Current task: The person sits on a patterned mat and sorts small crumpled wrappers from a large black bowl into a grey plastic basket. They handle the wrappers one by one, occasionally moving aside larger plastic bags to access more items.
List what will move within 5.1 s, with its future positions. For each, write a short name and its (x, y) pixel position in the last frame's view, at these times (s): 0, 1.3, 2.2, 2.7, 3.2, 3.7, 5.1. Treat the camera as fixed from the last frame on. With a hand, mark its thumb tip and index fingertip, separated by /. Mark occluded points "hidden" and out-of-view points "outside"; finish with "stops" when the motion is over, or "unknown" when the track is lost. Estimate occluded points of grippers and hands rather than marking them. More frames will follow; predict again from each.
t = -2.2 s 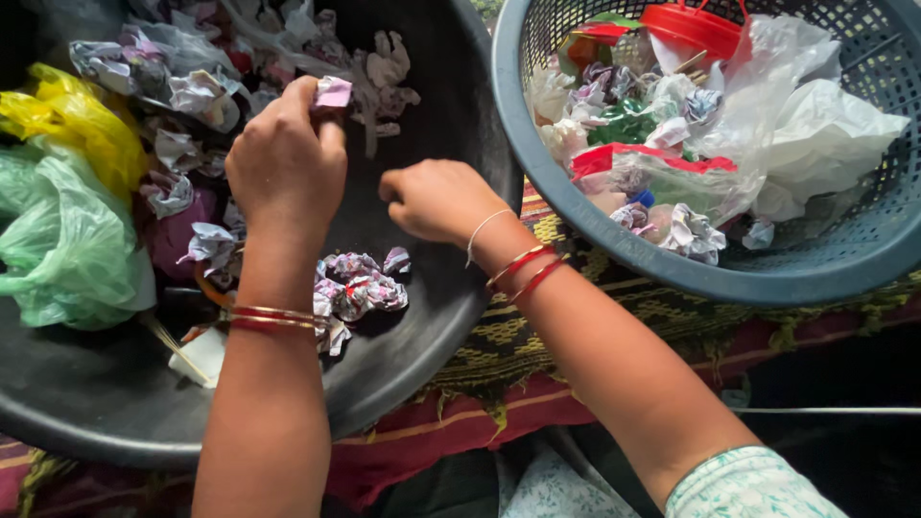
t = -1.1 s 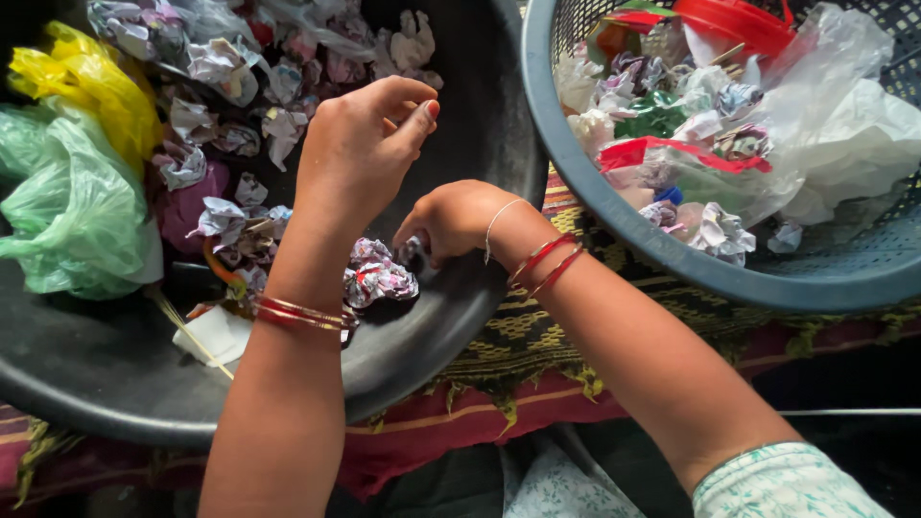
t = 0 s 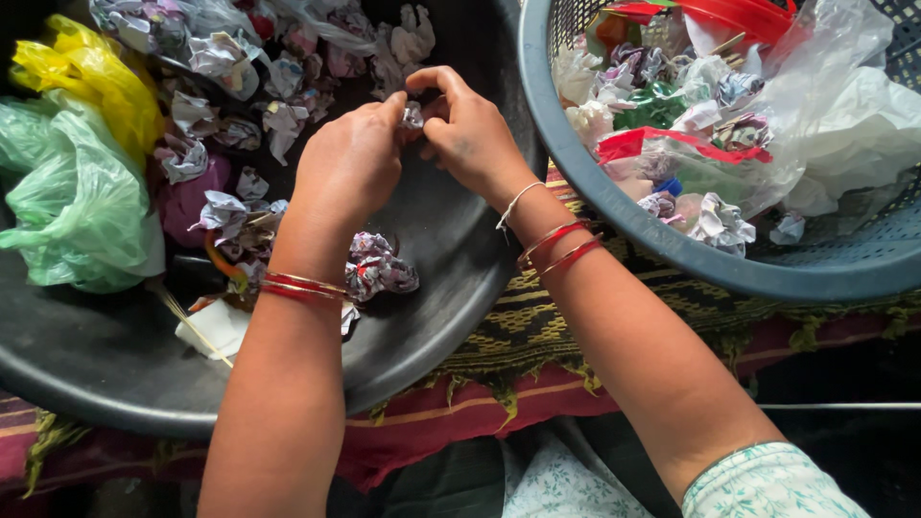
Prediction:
small crumpled purple-white wrapper: (412, 117) (421, 112) (391, 84) hidden hidden hidden hidden
crumpled dark printed wrapper: (368, 248) (368, 248) (368, 248) (368, 248) (379, 258) (403, 169) (431, 127)
left hand: (386, 138)/(400, 103) (417, 130)/(415, 56) (405, 89)/(397, 65) (409, 131)/(409, 107) (387, 258)/(375, 229) (396, 167)/(404, 146) (445, 139)/(445, 102)
right hand: (433, 123)/(412, 85) (431, 110)/(407, 102) (408, 133)/(401, 102) (424, 159)/(416, 151) (417, 170)/(420, 157) (395, 143)/(400, 142) (433, 98)/(447, 28)

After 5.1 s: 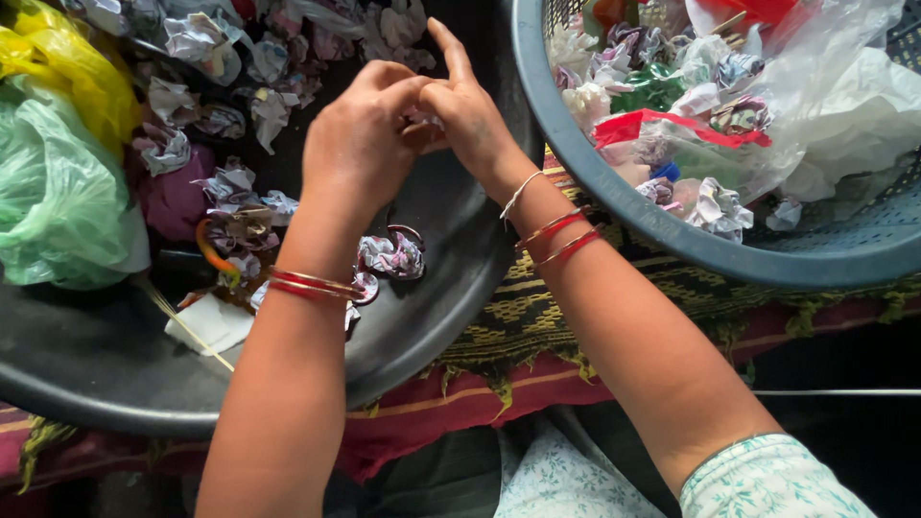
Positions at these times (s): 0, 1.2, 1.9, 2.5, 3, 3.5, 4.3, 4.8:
crumpled dark printed wrapper: (417, 118) (733, 50) stops
crumpled pinkish wrapper: (406, 259) (406, 259) (403, 255) (383, 131) (398, 103) (415, 93) (326, 45) (541, 36)
left hand: (433, 130)/(432, 92) (346, 163)/(359, 149) (422, 262)/(416, 255) (365, 115)/(377, 53) (394, 93)/(391, 89) (398, 93)/(410, 86) (334, 48)/(312, 30) (424, 83)/(430, 51)
right hand: (420, 89)/(433, 18) (432, 130)/(414, 125) (409, 132)/(413, 127) (390, 152)/(378, 101) (406, 109)/(397, 94) (421, 107)/(415, 54) (391, 172)/(383, 147) (402, 160)/(409, 143)

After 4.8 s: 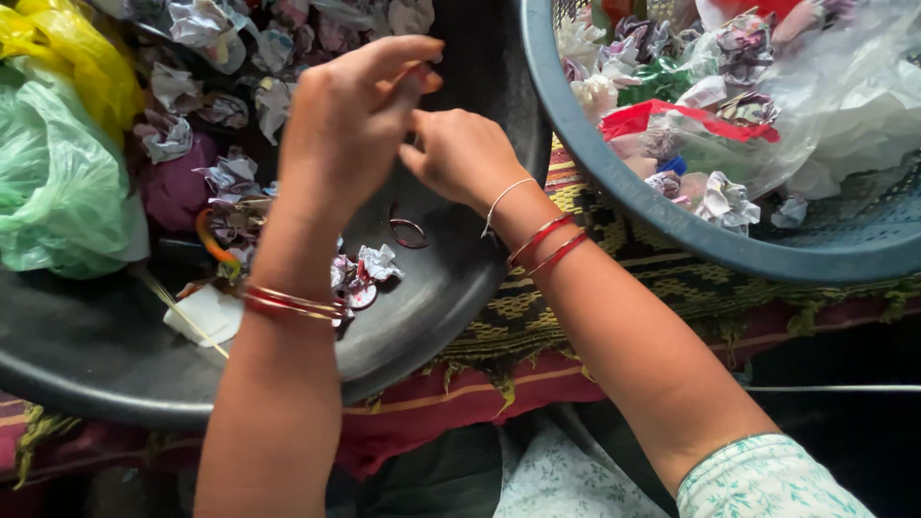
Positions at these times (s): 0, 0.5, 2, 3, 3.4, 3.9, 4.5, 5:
crumpled pinkish wrapper: (532, 29) (798, 21) stops
crumpled white wrapper: (378, 262) (378, 262) (391, 97) (425, 93) (413, 89) (396, 87) (380, 38) (535, 23)
left hand: (429, 76)/(436, 42) (371, 235)/(347, 226) (378, 105)/(378, 92) (404, 114)/(404, 69) (405, 110)/(414, 70) (414, 87)/(405, 59) (379, 41)/(381, 32) outside
right hand: (406, 153)/(412, 137) (424, 176)/(406, 157) (404, 130)/(402, 111) (433, 83)/(408, 86) (435, 93)/(402, 82) (422, 75)/(405, 76) (429, 49)/(409, 52) (418, 76)/(407, 60)

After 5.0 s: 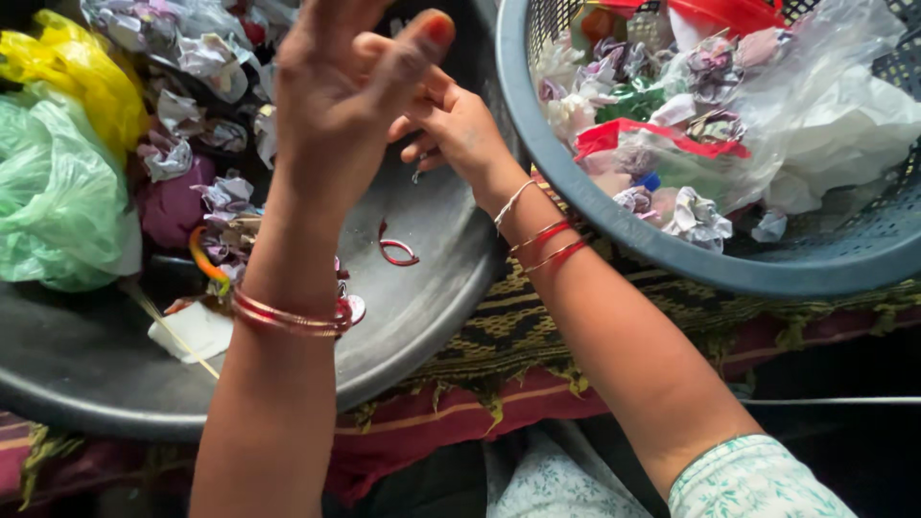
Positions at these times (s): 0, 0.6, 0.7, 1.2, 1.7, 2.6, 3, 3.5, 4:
crumpled white wrapper: (503, 46) (731, 26) stops
thin red loop: (399, 252) (399, 252) (399, 252) (405, 234) (368, 217) (544, 183) (634, 165) stops
left hand: (381, 23)/outside (372, 234)/(344, 226) (384, 240)/(358, 229) (401, 230)/(386, 231) (345, 180)/(347, 159) (403, 93)/(397, 31) (378, 172)/(376, 161) (382, 160)/(377, 135) (357, 133)/(354, 124)
right hand: (405, 94)/(395, 78) (416, 83)/(404, 71) (416, 83)/(404, 71) (415, 84)/(403, 75) (423, 202)/(411, 190) (423, 239)/(429, 233) (408, 191)/(409, 192) (384, 155)/(387, 139) (391, 166)/(397, 142)

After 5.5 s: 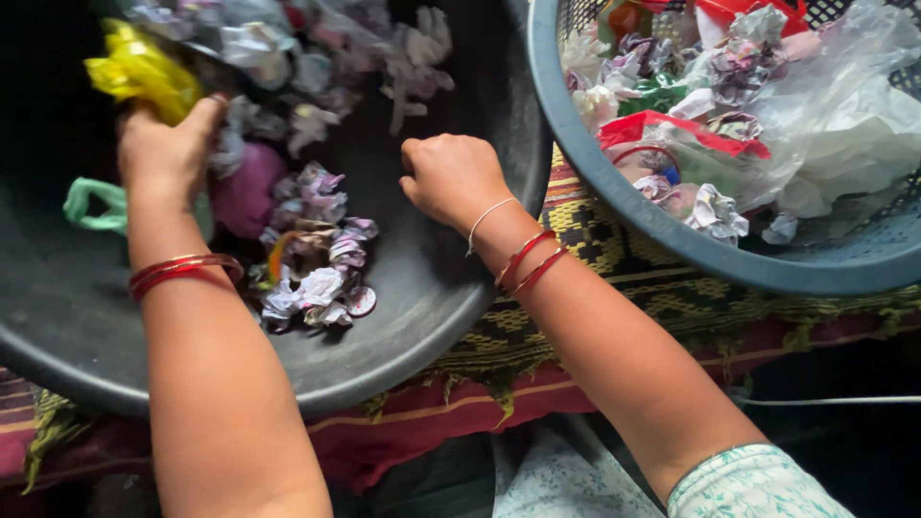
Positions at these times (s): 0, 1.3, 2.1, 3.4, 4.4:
green plastic bag: (108, 206) (282, 106) (426, 120) (420, 112) (465, 153)
yellow plastic bag: (144, 75) hidden (230, 114) stops
left hand: (218, 98)/(170, 91) (142, 19)/(118, 26) (410, 115)/(418, 93) (395, 131)/(393, 87) (448, 241)/(428, 200)
right hand: (404, 183)/(419, 173) (402, 99)/(407, 63) (430, 116)/(417, 60) (437, 90)/(404, 55) (476, 128)/(472, 124)

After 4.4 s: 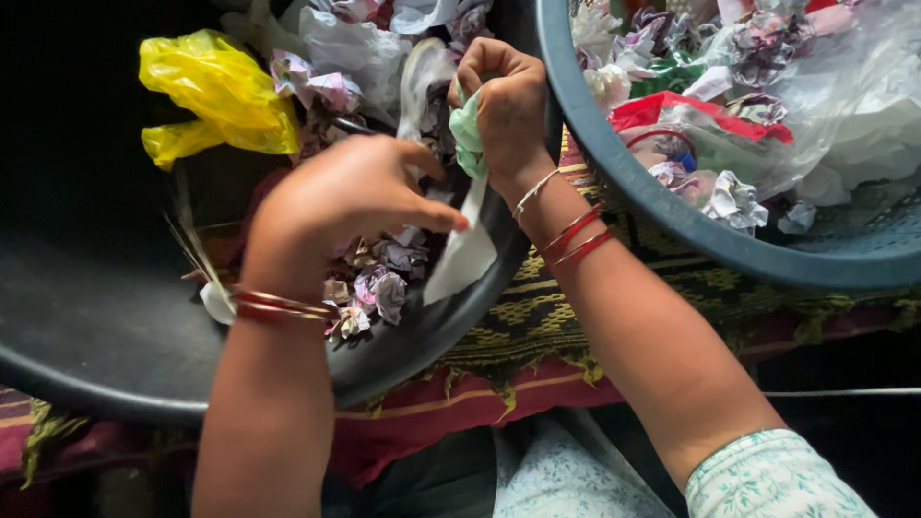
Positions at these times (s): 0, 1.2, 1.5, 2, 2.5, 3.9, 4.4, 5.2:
green plastic bag: (469, 129) (611, 8) outside outside outside stops
flat white paper piece: (463, 252) (445, 188) (445, 177) (438, 167) (408, 94) (420, 437) (420, 272) (441, 159)
left hand: (453, 225)/(430, 181) (438, 187)/(439, 173) (438, 183)/(444, 167) (435, 170)/(430, 166) (428, 101)/(410, 75) (427, 435)/(406, 378) (396, 226)/(398, 169) (424, 116)/(423, 91)
right hand: (480, 101)/(475, 97) outside (637, 17)/outside (624, 18)/outside outside (435, 352)/(468, 330) (489, 88)/(425, 109) (478, 101)/(434, 119)

